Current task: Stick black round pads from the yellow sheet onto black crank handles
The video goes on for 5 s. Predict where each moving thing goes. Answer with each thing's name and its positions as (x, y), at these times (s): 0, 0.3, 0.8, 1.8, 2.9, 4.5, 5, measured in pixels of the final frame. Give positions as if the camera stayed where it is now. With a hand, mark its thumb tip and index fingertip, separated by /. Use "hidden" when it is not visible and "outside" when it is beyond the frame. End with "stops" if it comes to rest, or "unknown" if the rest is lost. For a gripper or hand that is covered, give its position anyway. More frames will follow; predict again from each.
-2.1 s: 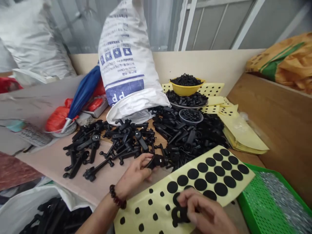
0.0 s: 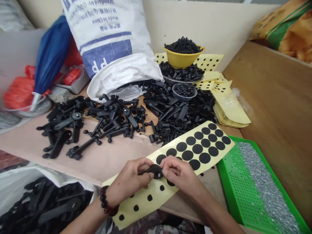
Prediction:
yellow sheet of black pads: (168, 174) (168, 174) (168, 174) (168, 174) (177, 153) hidden (180, 152)
black crank handle: (151, 171) (151, 171) (151, 176) (76, 207) hidden hidden hidden
left hand: (156, 175)/(157, 170) (159, 172)/(160, 171) (157, 180)/(160, 172) (72, 208)/(82, 201) (147, 141)/(156, 132) (138, 119)/(134, 120) (139, 134)/(139, 131)
right hand: (163, 171)/(167, 176) (164, 171)/(166, 177) (160, 171)/(154, 167) (170, 180)/(166, 170) (164, 163)/(158, 160) unknown

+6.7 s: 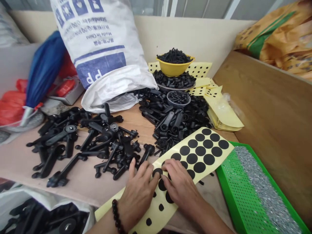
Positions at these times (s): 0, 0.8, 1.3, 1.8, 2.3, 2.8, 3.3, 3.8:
black crank handle: (146, 155) (146, 155) (146, 155) (145, 144) (161, 168) (155, 181) (155, 186) (156, 186)
black round pad: (157, 174) (157, 174) (159, 177) (157, 180) (173, 167) (166, 177) (165, 180) (165, 181)
left hand: (152, 178)/(159, 175) (153, 180)/(158, 176) (151, 181)/(156, 181) (145, 152)/(151, 143) (160, 168)/(165, 158) (158, 169)/(166, 171) (159, 173)/(168, 181) (163, 176)/(170, 179)
right hand: (166, 174)/(160, 172) (165, 171)/(161, 172) (162, 176)/(163, 184) (167, 178)/(169, 184) (179, 167)/(183, 174) (173, 175)/(177, 181) (171, 177)/(175, 183) (170, 178)/(174, 183)

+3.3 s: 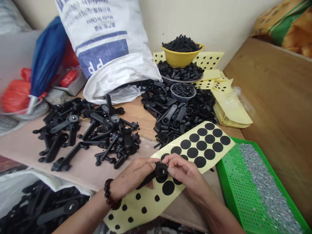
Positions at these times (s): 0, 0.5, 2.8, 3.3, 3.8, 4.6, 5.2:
black crank handle: hidden hidden (106, 155) (109, 151) (153, 172) (142, 175) (148, 177)
black round pad: (160, 177) (160, 177) (160, 177) (160, 177) (163, 175) (160, 182) (173, 178)
left hand: (156, 164)/(165, 172) (160, 167)/(167, 171) (108, 158)/(109, 147) (112, 156)/(109, 144) (156, 173)/(154, 164) (145, 175)/(145, 162) (159, 184)/(159, 172)

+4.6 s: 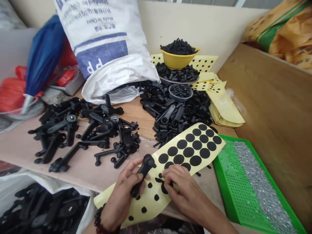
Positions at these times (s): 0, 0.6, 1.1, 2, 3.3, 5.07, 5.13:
black crank handle: (143, 173) (150, 175) (153, 176) (152, 184) (155, 178) hidden hidden
black round pad: (160, 181) (173, 175) (164, 176) (162, 177) (163, 179) hidden hidden
left hand: (146, 172)/(146, 160) (160, 181)/(159, 170) (158, 183)/(165, 170) (157, 173)/(166, 173) (162, 175)/(163, 177) (106, 212)/(112, 192) (129, 210)/(137, 198)
right hand: (169, 183)/(169, 190) (182, 174)/(186, 179) (172, 174)/(176, 179) (168, 176)/(173, 181) (170, 176)/(171, 181) (169, 191)/(163, 192) (168, 191)/(161, 192)

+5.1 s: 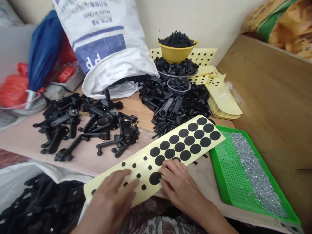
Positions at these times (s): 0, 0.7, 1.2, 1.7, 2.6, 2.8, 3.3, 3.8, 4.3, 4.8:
black crank handle: hidden hidden (123, 142) (124, 138) (126, 141) (144, 160) (151, 159) (152, 166) (152, 168) (155, 166)
black round pad: (155, 178) (153, 179) (152, 191) (155, 182) (164, 168) (167, 165) (164, 163) (164, 167) (166, 175) (163, 166)
left hand: (127, 192)/(135, 183) (147, 189)/(154, 182) (124, 168)/(131, 162) (127, 141)/(122, 137) (125, 141)/(127, 141) (136, 167)/(143, 162) (145, 164)/(146, 170) (149, 169)/(152, 169) (156, 175)/(160, 162) (156, 176)/(163, 162)
right hand: (164, 177)/(158, 178) (162, 176)/(160, 183) (160, 185)/(161, 191) (162, 177)/(168, 184) (169, 166)/(175, 172) (173, 161)/(178, 167) (171, 161)/(175, 167) (172, 164)/(175, 171) (173, 171)/(177, 176) (171, 164)/(175, 171)

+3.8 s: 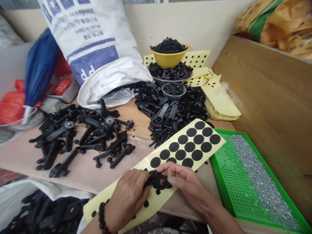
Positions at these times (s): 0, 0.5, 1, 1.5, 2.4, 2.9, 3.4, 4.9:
black round pad: (161, 181) (163, 191) (160, 180) (159, 180) (158, 180) (159, 180) (158, 179) hidden
left hand: (146, 182)/(150, 183) (155, 188)/(158, 174) (154, 190)/(161, 173) (151, 190)/(161, 173) (148, 189)/(161, 175) (149, 188)/(160, 173) (155, 183)/(159, 172) (106, 200)/(113, 186)
right hand: (168, 178)/(173, 184) (170, 187)/(175, 191) (168, 178)/(173, 184) (166, 178)/(171, 184) (164, 178)/(170, 183) (163, 179)/(170, 184) (163, 179)/(169, 184) (162, 167)/(158, 166)

